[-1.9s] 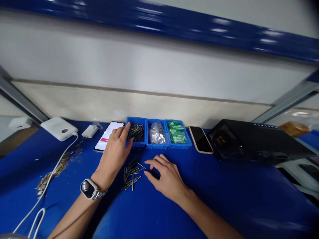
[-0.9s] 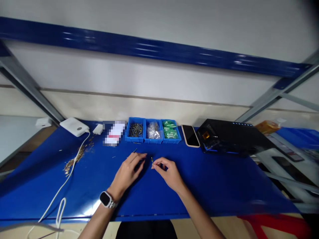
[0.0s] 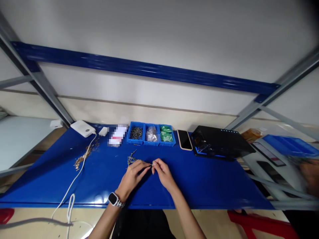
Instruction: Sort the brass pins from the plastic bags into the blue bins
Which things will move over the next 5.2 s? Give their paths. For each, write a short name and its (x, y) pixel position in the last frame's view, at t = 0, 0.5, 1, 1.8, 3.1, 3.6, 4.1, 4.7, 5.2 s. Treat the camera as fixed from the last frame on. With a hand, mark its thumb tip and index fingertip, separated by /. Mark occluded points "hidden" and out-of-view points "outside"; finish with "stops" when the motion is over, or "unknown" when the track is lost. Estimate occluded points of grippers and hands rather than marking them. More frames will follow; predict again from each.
left hand: (148, 170)/(151, 167) (138, 138)/(139, 137) (142, 148)/(141, 143) (146, 154)/(148, 163) (141, 152)/(143, 149) (149, 155)/(148, 157) (145, 159)/(148, 155) (147, 161)/(150, 160) (135, 159)/(135, 148)
right hand: (154, 161)/(154, 169) (152, 164)/(153, 174) (152, 165)/(153, 176) (149, 160)/(149, 158) (150, 159)/(150, 164) (150, 161)/(149, 160) (151, 158)/(151, 164) (152, 160)/(148, 168) (143, 167)/(141, 165)

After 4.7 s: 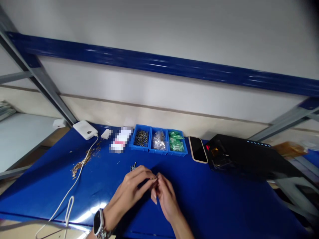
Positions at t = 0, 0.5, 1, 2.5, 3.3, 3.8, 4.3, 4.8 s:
thin brass-tipped pin: hidden hidden hidden hidden (146, 163) (150, 166) (149, 168) (155, 172)
left hand: (153, 179)/(157, 177) (138, 171)/(139, 157) (141, 175)/(145, 166) (142, 157)/(143, 155) (145, 164)/(147, 165) (149, 168)/(151, 160) (150, 170)/(151, 162) (151, 176)/(157, 167)
right hand: (159, 175)/(154, 184) (148, 182)/(145, 178) (152, 172)/(150, 175) (155, 181)/(155, 192) (154, 180)/(154, 192) (151, 178)/(150, 175) (153, 176)/(151, 176) (158, 172)/(157, 180)

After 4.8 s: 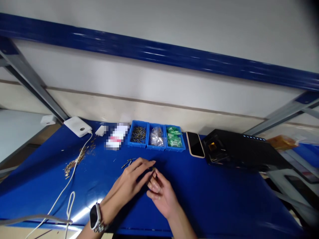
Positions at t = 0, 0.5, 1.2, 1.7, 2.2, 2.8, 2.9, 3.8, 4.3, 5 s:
left hand: (149, 174)/(156, 164) (142, 145)/(144, 140) (150, 165)/(154, 156) (146, 173)/(151, 168) (148, 169)/(152, 167) (141, 164)/(144, 163) (141, 162)/(144, 163) (148, 177)/(153, 172) (137, 149)/(139, 142) (139, 168)/(140, 168)
right hand: (156, 169)/(155, 178) (153, 170)/(152, 180) (150, 174)/(149, 175) (156, 167)/(153, 177) (158, 170)/(154, 185) (151, 175)/(151, 188) (151, 175)/(151, 188) (154, 169)/(153, 186) (151, 175)/(150, 190) (149, 175)/(149, 183)

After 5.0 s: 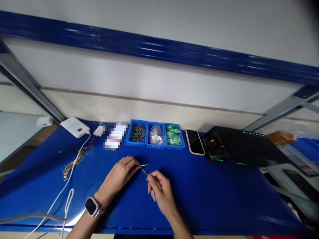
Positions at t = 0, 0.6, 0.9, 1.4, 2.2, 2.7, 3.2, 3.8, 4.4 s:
thin brass-tipped pin: (145, 172) (146, 169) (156, 171) hidden hidden hidden hidden hidden hidden
thin brass-tipped pin: hidden hidden hidden (142, 173) (149, 166) (150, 169) (144, 146) hidden hidden
left hand: (139, 167)/(140, 167) (146, 174)/(148, 168) (152, 176)/(159, 168) (140, 136)/(141, 131) (145, 175)/(149, 169) (147, 175)/(151, 172) (138, 152)/(141, 147) (140, 177)/(145, 169) (146, 178)/(151, 173)
right hand: (148, 174)/(149, 182) (152, 167)/(153, 176) (157, 171)/(158, 180) (145, 176)/(145, 176) (150, 167)/(151, 173) (153, 169)/(154, 174) (155, 173)/(155, 181) (145, 171)/(145, 173) (153, 168)/(155, 177)

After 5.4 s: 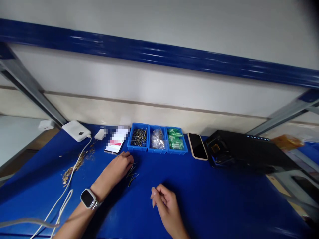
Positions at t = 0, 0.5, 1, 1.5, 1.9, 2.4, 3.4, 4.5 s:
thin brass-tipped pin: hidden (155, 180) (160, 185) (157, 181) (155, 182) (152, 182) hidden hidden
left hand: (132, 161)/(134, 165) (153, 184)/(156, 183) (152, 191)/(157, 184) (152, 186)/(156, 182) (150, 190)/(154, 182) (149, 186)/(153, 183) (132, 173)/(132, 174) (151, 188)/(159, 179)
right hand: (153, 188)/(154, 202) (156, 174)/(157, 182) (162, 168)/(154, 172) (160, 170)/(148, 165) (156, 175)/(154, 185) (160, 179)/(158, 201) (155, 190)/(157, 208) (157, 182)/(158, 192)

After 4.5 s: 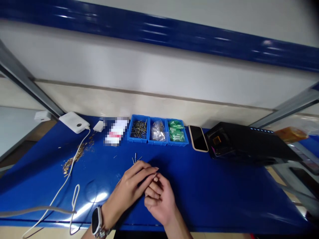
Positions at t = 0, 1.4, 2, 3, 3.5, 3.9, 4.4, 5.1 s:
thin brass-tipped pin: hidden hidden (145, 175) (154, 183) hidden hidden hidden hidden
thin brass-tipped pin: hidden hidden hidden hidden (140, 162) (143, 161) (150, 176) (152, 176)
left hand: (150, 179)/(157, 170) (137, 167)/(137, 169) (140, 178)/(145, 175) (144, 186)/(153, 182) (138, 148)/(137, 143) (141, 161)/(141, 162) (148, 179)/(152, 176) (147, 183)/(155, 178)
right hand: (155, 173)/(157, 182) (149, 185)/(156, 200) (147, 179)/(151, 188) (159, 182)/(157, 205) (155, 188)/(157, 208) (153, 188)/(158, 208) (152, 178)/(154, 188) (154, 181)/(156, 195)

